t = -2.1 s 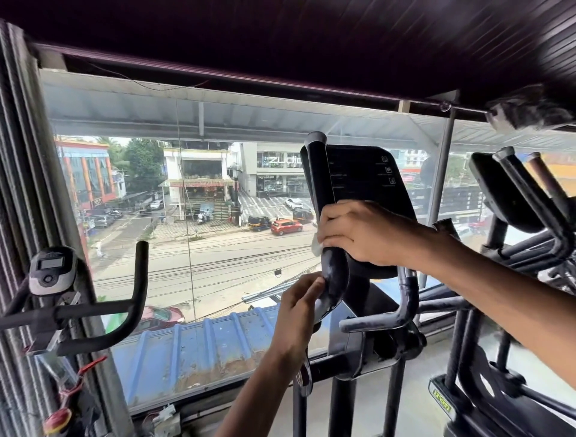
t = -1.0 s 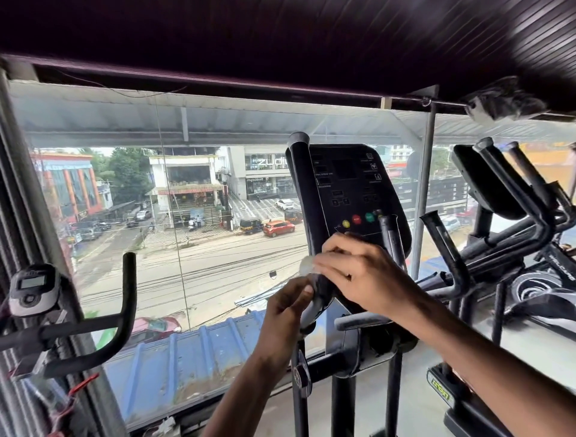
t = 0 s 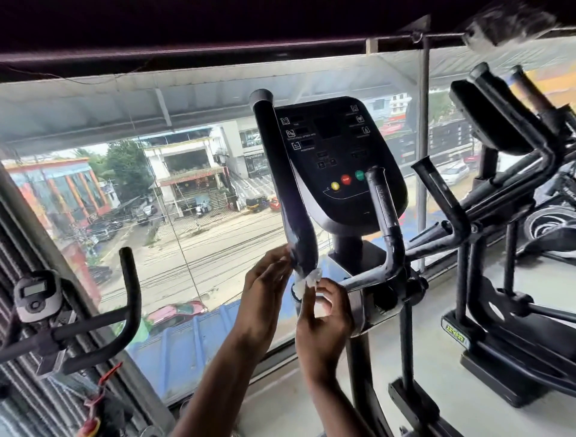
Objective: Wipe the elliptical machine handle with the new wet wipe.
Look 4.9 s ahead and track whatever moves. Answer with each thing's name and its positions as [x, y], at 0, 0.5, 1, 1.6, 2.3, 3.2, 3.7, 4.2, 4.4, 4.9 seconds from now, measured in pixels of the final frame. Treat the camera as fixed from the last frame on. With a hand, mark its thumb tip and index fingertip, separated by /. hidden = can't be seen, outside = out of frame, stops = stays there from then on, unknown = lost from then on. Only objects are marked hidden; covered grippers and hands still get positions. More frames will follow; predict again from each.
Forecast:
small white wet wipe: [311, 278] [311, 286] [315, 281] [310, 288] [310, 281] [308, 281] [311, 279] [309, 276] [308, 268] [307, 265]
left hand: [287, 266]/[300, 255] [296, 268]/[305, 257] [299, 277]/[294, 257] [313, 282]/[304, 267] [315, 277]/[300, 264] [315, 277]/[303, 266] [314, 275]/[309, 264] [320, 276]/[303, 264] [324, 275]/[304, 263] [316, 275]/[292, 266]
right hand: [311, 289]/[315, 282] [312, 288]/[311, 285] [312, 287]/[314, 284] [308, 286]/[307, 293] [317, 289]/[312, 276] [314, 284]/[307, 274] [317, 286]/[311, 272] [316, 280]/[310, 269] [321, 278]/[314, 265] [320, 278]/[314, 262]

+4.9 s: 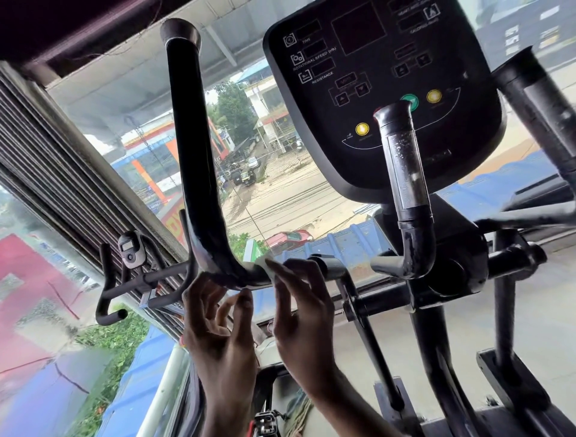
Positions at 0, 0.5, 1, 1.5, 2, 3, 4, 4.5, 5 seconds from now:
small white wet wipe: [265, 265] [299, 264] [308, 262] [258, 264] [249, 257] [227, 199] [221, 162] [214, 109] [202, 32]
left hand: [248, 292]/[226, 276] [251, 292]/[226, 275] [252, 288]/[225, 274] [215, 289]/[223, 271] [217, 289]/[223, 272] [186, 264]/[184, 221] [183, 184]/[171, 147] [188, 158]/[175, 124] [200, 157]/[179, 123]
right hand: [285, 281]/[275, 262] [310, 278]/[303, 259] [314, 270]/[307, 254] [279, 276]/[269, 253] [265, 264]/[252, 254] [227, 206]/[228, 196] [222, 170]/[219, 159] [219, 124]/[214, 110] [200, 53]/[197, 43]

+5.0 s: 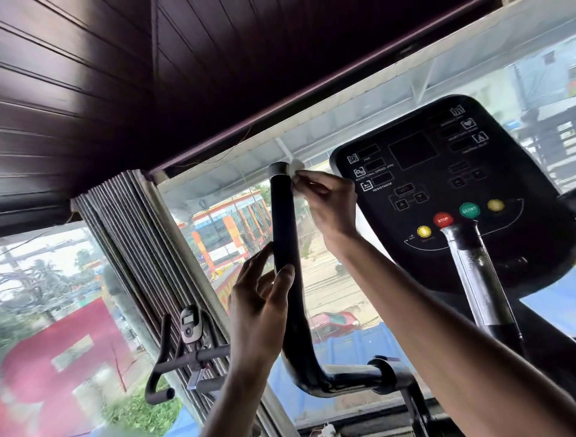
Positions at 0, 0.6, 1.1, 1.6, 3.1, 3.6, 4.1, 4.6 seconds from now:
small white wet wipe: [296, 169] [295, 186] [310, 301] [334, 352] [370, 362] [381, 365] [350, 434] outside
left hand: [293, 265]/[278, 237] [289, 276]/[275, 247] [298, 352]/[284, 313] [312, 384]/[296, 354] [345, 386]/[337, 380] [346, 393]/[325, 369] [347, 431]/[355, 430] outside
right hand: [293, 181]/[292, 175] [298, 204]/[297, 195] [317, 326]/[310, 312] [353, 381]/[342, 359] [380, 377]/[372, 361] [393, 384]/[386, 369] outside outside

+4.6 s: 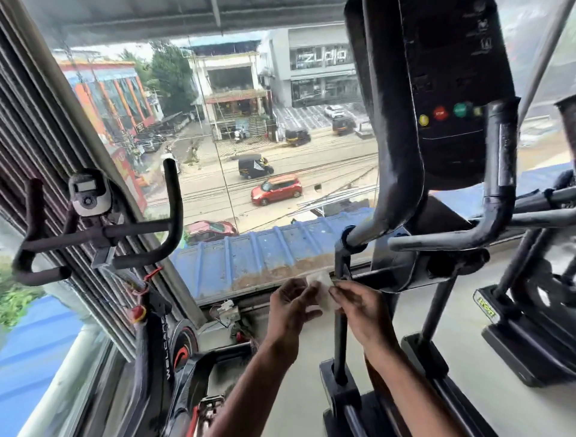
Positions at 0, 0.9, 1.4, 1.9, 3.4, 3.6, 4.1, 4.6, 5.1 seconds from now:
small white wet wipe: [321, 289] [346, 233] [349, 229] [354, 224] [347, 235] [350, 228] [354, 225] [355, 226] [367, 211]
left hand: [321, 287]/[319, 288] [344, 248]/[346, 230] [348, 257]/[343, 226] [350, 249]/[346, 222] [346, 263]/[349, 235] [352, 254]/[352, 228] [351, 254]/[349, 225] [354, 249]/[355, 223] [357, 240]/[359, 217]
right hand: [331, 290]/[331, 284] [383, 250]/[383, 244] [371, 247]/[384, 236] [371, 237]/[385, 244] [375, 247]/[386, 253] [379, 253]/[386, 255] [375, 237]/[373, 251] [383, 239]/[381, 248] [381, 237]/[380, 236]

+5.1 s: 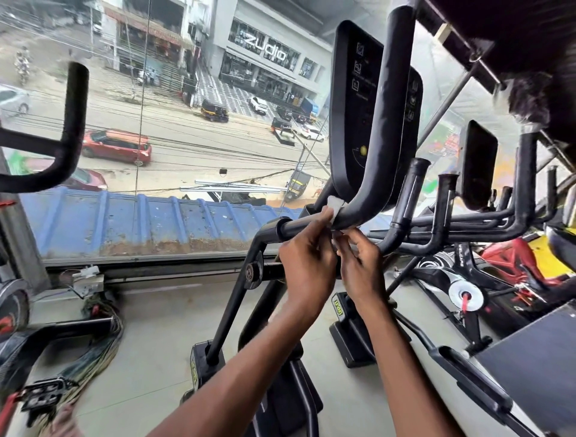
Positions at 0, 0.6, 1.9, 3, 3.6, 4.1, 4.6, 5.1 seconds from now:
small white wet wipe: [335, 206] [352, 190] [354, 182] [373, 104] [361, 143] [375, 42] [375, 65] [367, 134]
left hand: [319, 228]/[326, 209] [335, 220]/[347, 194] [335, 209]/[349, 196] [361, 182]/[364, 174] [382, 173]/[375, 162] [375, 170]/[371, 164] [378, 178]/[363, 171] [368, 232]/[349, 194]
right hand: [336, 231]/[329, 230] [337, 237]/[329, 244] [373, 174]/[365, 164] [392, 106]/[376, 102] [364, 140]/[360, 144] [381, 30]/[376, 32] [377, 49]/[372, 54] [377, 131]/[376, 142]

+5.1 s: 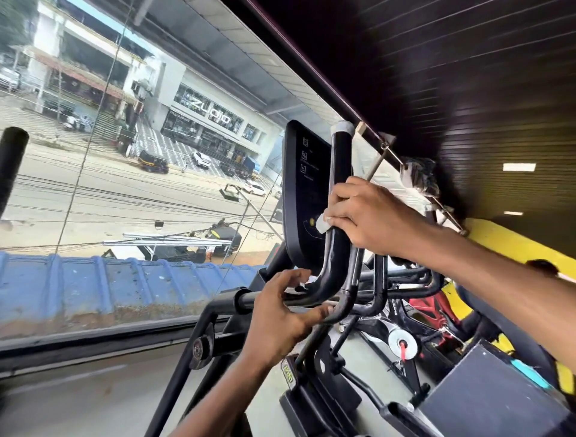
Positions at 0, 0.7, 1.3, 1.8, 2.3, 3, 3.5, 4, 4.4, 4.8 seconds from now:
small white wet wipe: [323, 223] [293, 295] [298, 360] [310, 387] [353, 343] [360, 278] [364, 265] [367, 255] [366, 243] [348, 260]
left hand: [330, 311]/[310, 274] [283, 315]/[299, 286] [293, 358]/[296, 357] [308, 381]/[307, 379] [347, 336]/[347, 335] [343, 289]/[345, 288] [346, 287]/[348, 278] [349, 287]/[354, 281] stops
right hand: [331, 222]/[331, 230] [316, 301]/[302, 304] [307, 353]/[304, 356] [315, 389]/[320, 385] [351, 349]/[355, 343] [364, 285]/[362, 283] [365, 274]/[366, 267] [365, 265]/[366, 257] [368, 251]/[367, 244] [359, 268]/[352, 270]

